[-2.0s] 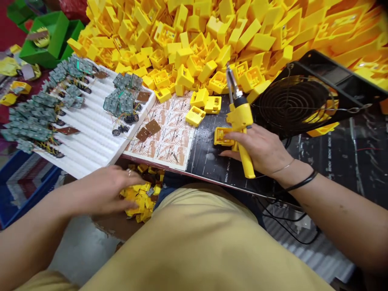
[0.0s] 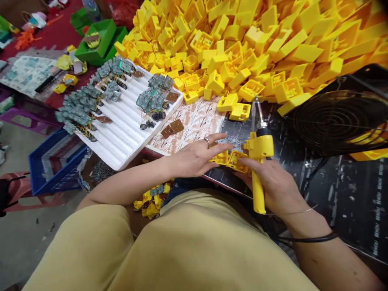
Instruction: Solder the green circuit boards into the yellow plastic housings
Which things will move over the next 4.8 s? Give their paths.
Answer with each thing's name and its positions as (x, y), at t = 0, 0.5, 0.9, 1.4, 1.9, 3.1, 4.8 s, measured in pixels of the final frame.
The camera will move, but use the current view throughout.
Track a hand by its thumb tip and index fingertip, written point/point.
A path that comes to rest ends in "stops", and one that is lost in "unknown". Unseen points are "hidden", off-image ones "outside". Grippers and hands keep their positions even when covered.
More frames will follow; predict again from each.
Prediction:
yellow soldering gun: (259, 150) (276, 149) (235, 136) (253, 156) (277, 182) (304, 160) (280, 192)
yellow plastic housing: (236, 160) (247, 162) stops
yellow plastic housing: (259, 167) (257, 166) (273, 171) stops
small brown wired board: (177, 126) (172, 130) (195, 132) hidden hidden hidden hidden
left hand: (214, 159)/(224, 144) (178, 117)/(174, 119) (210, 122)/(206, 128) (214, 145)/(215, 147) (215, 144)/(214, 146) (214, 142)/(214, 144) (217, 150)/(216, 153)
right hand: (239, 170)/(237, 161) (244, 169)/(249, 159) (220, 159)/(220, 147) unknown

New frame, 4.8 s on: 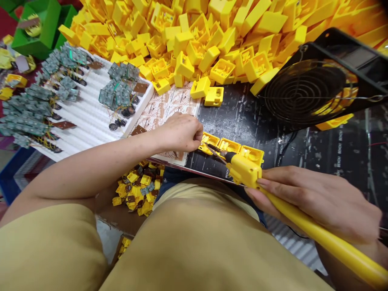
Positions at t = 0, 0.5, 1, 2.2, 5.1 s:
yellow soldering gun: (252, 175) (268, 158) (289, 136) (322, 147) (277, 179)
left hand: (194, 141)/(195, 144) (140, 131)/(148, 126) (196, 105)/(195, 124) (217, 138)/(216, 142) (220, 139)/(216, 145)

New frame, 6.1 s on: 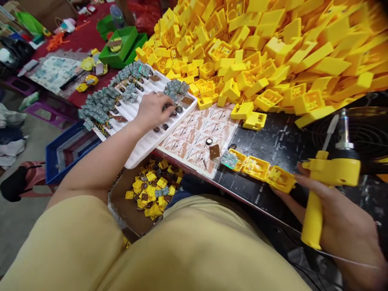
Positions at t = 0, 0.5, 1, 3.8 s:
yellow soldering gun: (330, 174) (363, 159) (337, 84) (373, 256)
bunch of wired green circuit boards: (165, 105) (224, 108) (228, 123) (220, 123)
left hand: (180, 107)/(173, 106) (240, 65)/(240, 70) (295, 73)/(294, 79) (259, 169)/(249, 169)
right hand: (278, 186)/(296, 168) (303, 176)/(303, 163) (258, 122)/(292, 104) (350, 272)/(371, 268)

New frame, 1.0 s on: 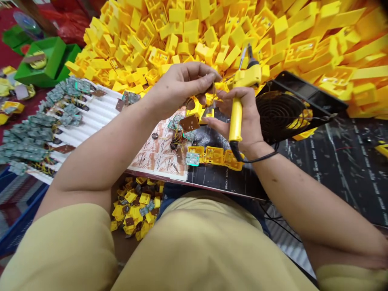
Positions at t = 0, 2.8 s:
yellow soldering gun: (244, 83) (300, 204)
left hand: (215, 78)/(218, 83) (220, 160)/(213, 162)
right hand: (204, 122)/(223, 102) (293, 222)/(300, 215)

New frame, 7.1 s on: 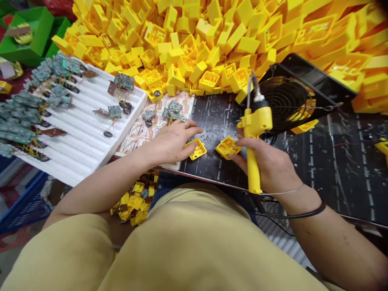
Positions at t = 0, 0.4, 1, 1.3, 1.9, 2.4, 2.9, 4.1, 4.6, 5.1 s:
yellow soldering gun: (256, 126) (259, 133) (234, 133) (240, 138) (223, 138) (244, 139) (249, 140) (220, 135) (232, 155) (247, 179)
yellow plastic housing: (196, 149) (200, 157) (204, 156) stops
yellow plastic housing: (228, 147) (233, 147) (222, 154) (220, 158) (222, 159) (224, 160) (226, 160) hidden (229, 159) (229, 159)
bunch of wired green circuit boards: (173, 112) (173, 112) (180, 121) (178, 115) (165, 122) stops
left hand: (196, 143)/(202, 134) (199, 162)/(205, 151) (176, 124)/(175, 128) (172, 130)/(169, 134) (144, 127)/(141, 133) (192, 149)/(189, 146) (187, 134)/(188, 137) (183, 146)/(183, 148) (194, 147)/(194, 150) (193, 147)/(193, 151)
right hand: (230, 157)/(233, 146) (225, 157)/(234, 149) (226, 160)/(222, 152) (215, 171)/(221, 155) (204, 163)/(204, 153) (214, 168)/(222, 155) (219, 165)/(226, 155) (204, 163)/(202, 151) unknown

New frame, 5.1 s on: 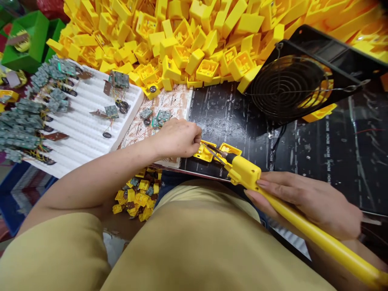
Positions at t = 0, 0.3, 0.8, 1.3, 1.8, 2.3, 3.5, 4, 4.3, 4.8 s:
yellow soldering gun: (250, 175) (244, 175) (264, 174) (266, 176) (256, 179) (267, 144) hidden (234, 185) (264, 174) (250, 138)
left hand: (192, 143)/(192, 147) (192, 143)/(192, 146) (192, 142)/(191, 146) (192, 150)/(191, 154) (190, 154)/(189, 159) (187, 152)/(186, 156) (189, 151)/(190, 153) (190, 149)/(189, 154) (189, 149)/(188, 154) (192, 151)/(190, 151)
right hand: (251, 190)/(254, 187) (246, 189)/(252, 190) (262, 190)/(267, 180) (267, 188)/(280, 160) (263, 195)/(265, 182) (243, 175)/(243, 153) unknown

